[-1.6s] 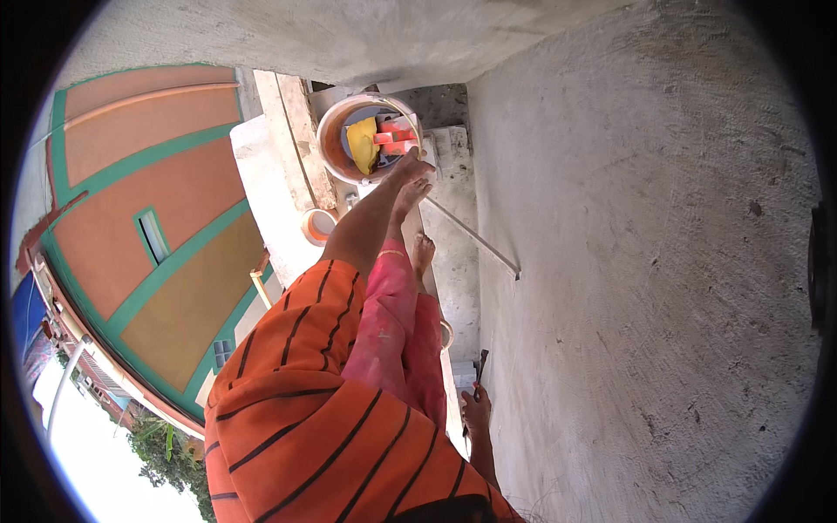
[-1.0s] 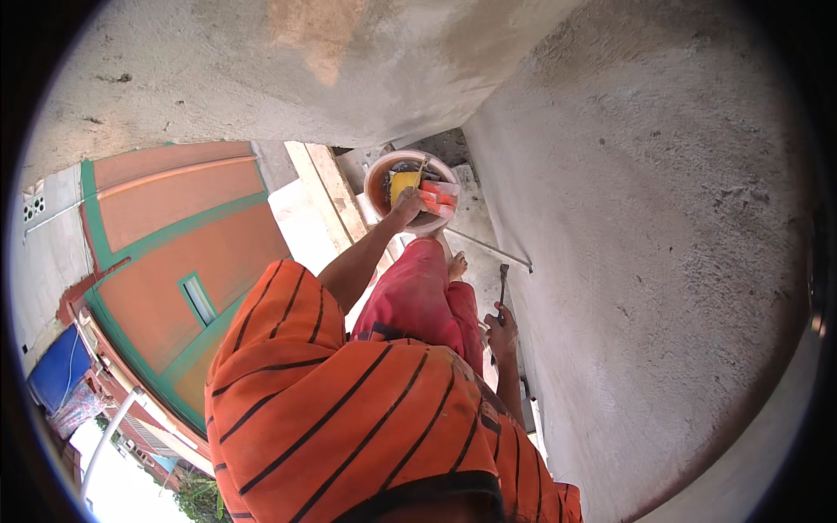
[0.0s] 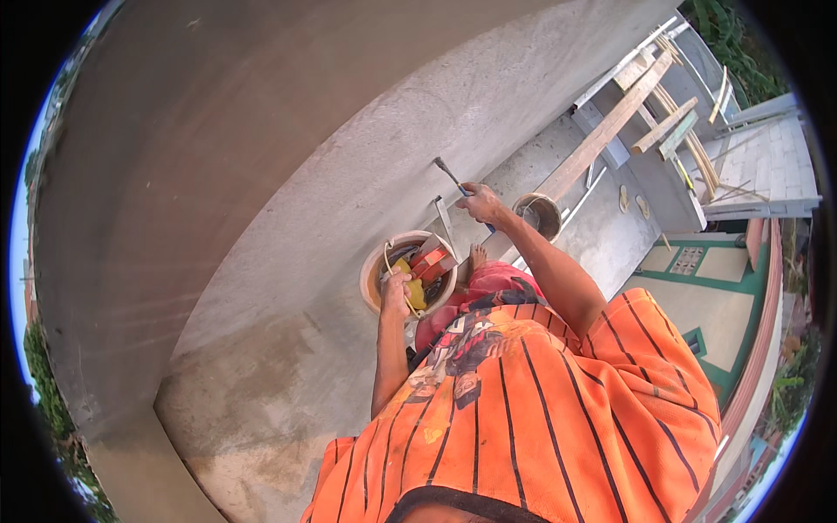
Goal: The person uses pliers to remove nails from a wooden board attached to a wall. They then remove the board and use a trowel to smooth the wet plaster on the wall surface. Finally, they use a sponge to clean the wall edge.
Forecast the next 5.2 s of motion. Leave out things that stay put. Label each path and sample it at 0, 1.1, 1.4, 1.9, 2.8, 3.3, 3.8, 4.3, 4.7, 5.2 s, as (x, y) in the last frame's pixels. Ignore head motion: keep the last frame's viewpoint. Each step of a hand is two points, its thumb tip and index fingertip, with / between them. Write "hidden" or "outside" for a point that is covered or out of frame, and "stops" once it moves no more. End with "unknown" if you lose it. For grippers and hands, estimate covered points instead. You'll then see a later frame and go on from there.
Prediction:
pale orange bucket with yellow handle: (409, 275) (441, 255) (446, 254) (452, 252) (429, 261) (436, 252) (444, 245) (419, 249) (391, 276) (356, 302)
red plastering float: (433, 260) (465, 253) (458, 253) (472, 241) (532, 234) (540, 223) (539, 215) stops
wooden float with blue pad: hidden hidden hidden hidden (449, 254) (453, 244) (460, 224) (436, 239) (417, 251) (394, 265)
yellow sponge: (408, 282) (435, 261) (442, 261) (446, 259) (431, 258) (437, 248) (440, 246) (421, 271) (405, 284) (387, 299)
left hand: (405, 275)/(398, 265) (418, 262)/(412, 249) (433, 257)/(423, 230) (447, 258)/(424, 233) (393, 295)/(388, 286) (404, 293)/(397, 285) (414, 264)/(408, 261) (412, 254)/(404, 250) (390, 276)/(381, 273) (363, 290)/(351, 297)
right hand: (461, 205)/(462, 192) (510, 263)/(511, 254) (455, 232)/(451, 220) (458, 259)/(458, 255) (524, 250)/(531, 253) (532, 243)/(549, 243) (439, 264)/(428, 245) (442, 256)/(436, 238) (428, 262)/(421, 242) (404, 269)/(380, 244)

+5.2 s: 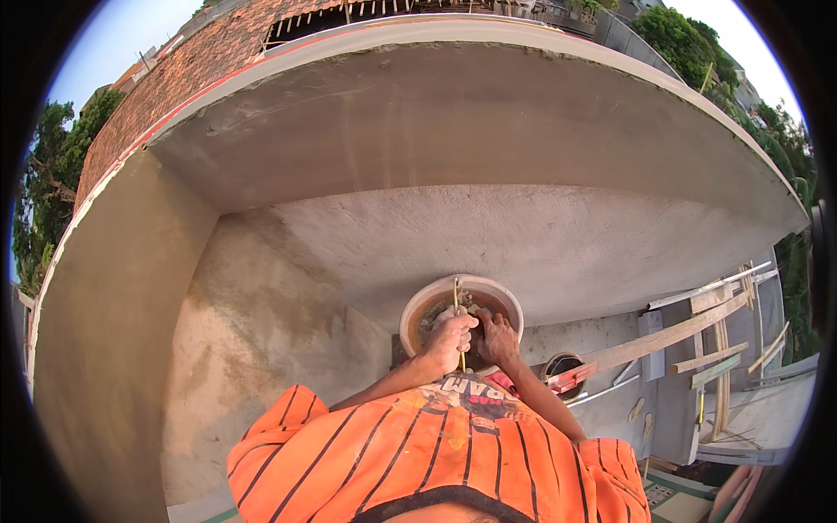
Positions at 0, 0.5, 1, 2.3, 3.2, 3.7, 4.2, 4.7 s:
pale orange bucket with yellow handle: (460, 323) (459, 320) (452, 318) (454, 319) (448, 323) stops
wooden float with blue pad: (479, 327) (459, 316) (479, 295) (679, 115) (436, 240) (451, 272) (461, 294) (626, 77)
yellow sponge: (480, 338) (458, 340) (461, 329) (455, 328) (456, 328) (447, 322) stops
left hand: (473, 319)/(459, 317) (446, 314)/(430, 314) (437, 312)/(424, 311) (433, 314)/(422, 311) (433, 318)/(423, 313) (438, 325)/(427, 318) (432, 320)/(422, 313) (428, 320)/(419, 313)
right hand: (482, 335)/(481, 305) (467, 328)/(477, 307) (485, 312)/(500, 290) (660, 118)/(698, 110) (467, 266)/(455, 240) (459, 331)/(463, 328) (474, 304)/(482, 280) (595, 93)/(650, 77)

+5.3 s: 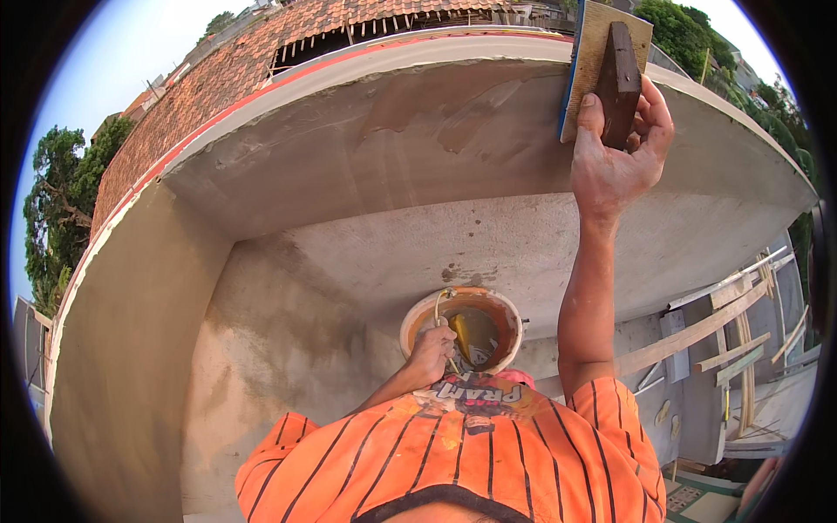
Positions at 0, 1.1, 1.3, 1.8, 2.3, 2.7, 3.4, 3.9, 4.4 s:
pale orange bucket with yellow handle: (460, 332) (460, 336) (457, 336) (439, 343) (430, 359) (433, 370) (413, 359) stops
wooden float with blue pad: (607, 76) (388, 225) (461, 288) (474, 337) (464, 346) (445, 330) (521, 114) (280, 199) (297, 135)
left hand: (451, 335)/(446, 325) (449, 332)/(442, 325) (451, 333)/(450, 320) (452, 334)/(437, 317) (445, 349)/(426, 335) (440, 365)/(419, 355) (411, 360)/(395, 346) stops
right hand: (564, 107)/(613, 80) (434, 249)/(407, 221) (481, 306)/(471, 278) (470, 329)/(472, 312) (460, 340)/(456, 328) (458, 333)/(448, 318) (480, 153)/(555, 121) (328, 224)/(273, 203) (347, 171)/(303, 142)

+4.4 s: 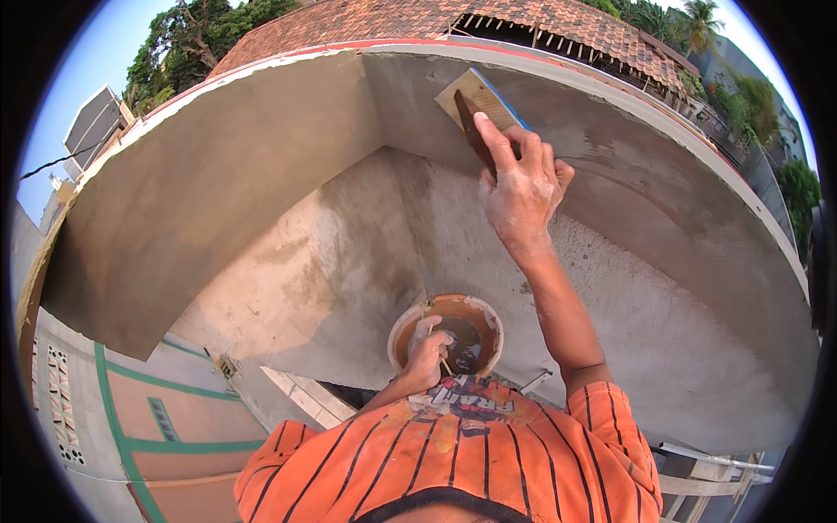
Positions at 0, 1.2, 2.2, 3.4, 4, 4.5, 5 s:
pale orange bucket with yellow handle: (445, 339) (432, 340) (423, 338) (418, 339) (419, 339) (438, 335) (443, 335)
wooden float with blue pad: (483, 118) (461, 332) (405, 128) (394, 151) (379, 85) (540, 108) (490, 313)
left hand: (444, 340)/(438, 319) (434, 339)/(426, 319) (424, 337)/(419, 320) (421, 337)/(415, 319) (423, 337)/(418, 319) (436, 335)/(431, 316) (443, 330)/(441, 315)
right hand: (501, 168)/(488, 127) (470, 335)/(470, 315) (428, 161)/(398, 134) (416, 169)/(387, 154) (404, 119)/(371, 96) (540, 154)/(546, 111) (509, 337)/(519, 308)

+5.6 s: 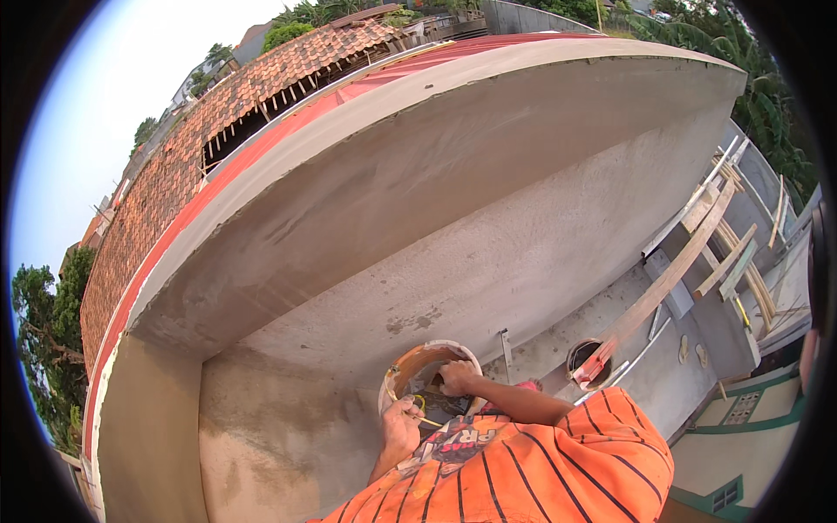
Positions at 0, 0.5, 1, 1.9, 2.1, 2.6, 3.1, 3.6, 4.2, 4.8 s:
pale orange bucket with yellow handle: (430, 384) (470, 360) (479, 350) (489, 351) (493, 350) (509, 342) (514, 339) (515, 334) stops
wooden float with blue pad: (442, 396) (545, 261) (493, 108) (573, 83) (639, 133) (495, 368) (513, 364) (663, 65) (618, 31) (688, 28)
left hand: (409, 399)/(408, 394) (442, 374)/(439, 372) (451, 364)/(448, 363) (459, 365)/(457, 367) (467, 363)/(464, 363) (481, 355)/(478, 358) (498, 350)/(487, 344) (511, 337)/(499, 332) (503, 336)/(492, 334) (500, 339)/(494, 340)
right hand: (443, 386)/(446, 373) (564, 272)/(548, 235) (507, 145)/(529, 108) (570, 106)/(597, 82) (637, 139)/(655, 133) (492, 366)/(485, 356) (513, 352)/(510, 346) (679, 53)/(648, 28) (618, 19)/(615, 4) (691, 32)/(702, 21)

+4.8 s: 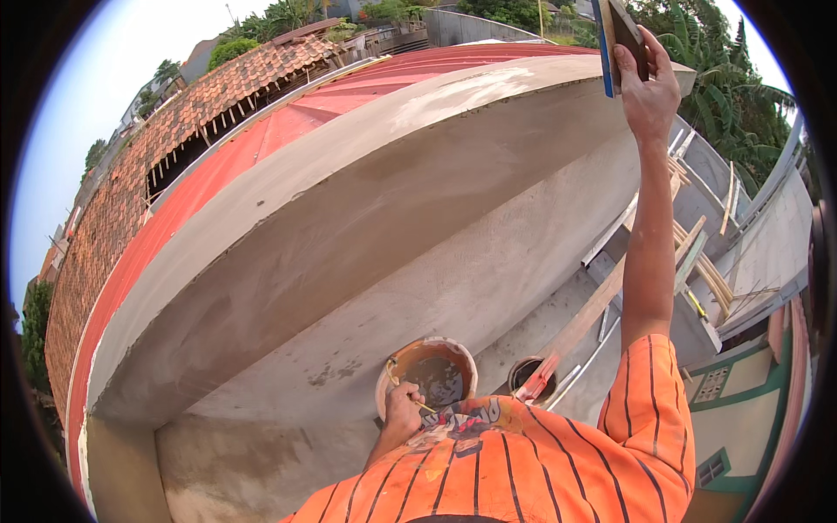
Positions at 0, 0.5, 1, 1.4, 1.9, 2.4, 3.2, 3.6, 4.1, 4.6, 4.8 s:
pale orange bucket with yellow handle: (426, 380) (437, 374) (441, 374) (438, 374) (438, 376) (439, 378) (441, 377) (443, 375) (442, 377) (433, 382) (433, 381)
wooden float with blue pad: (620, 42) (442, 387) (448, 396) (480, 268) (488, 122) (487, 96) (507, 100) (585, 134) (615, 111) (530, 70) (579, 59)
right hand: (624, 47)/(641, 32) (437, 387)/(431, 374) (445, 389)/(445, 381) (482, 282)/(491, 248) (484, 142)/(518, 118) (484, 118)/(520, 94) (508, 111)/(537, 92) (585, 132)/(601, 126) (616, 107)/(627, 102) (538, 68)/(529, 51) (573, 58)/(580, 50)

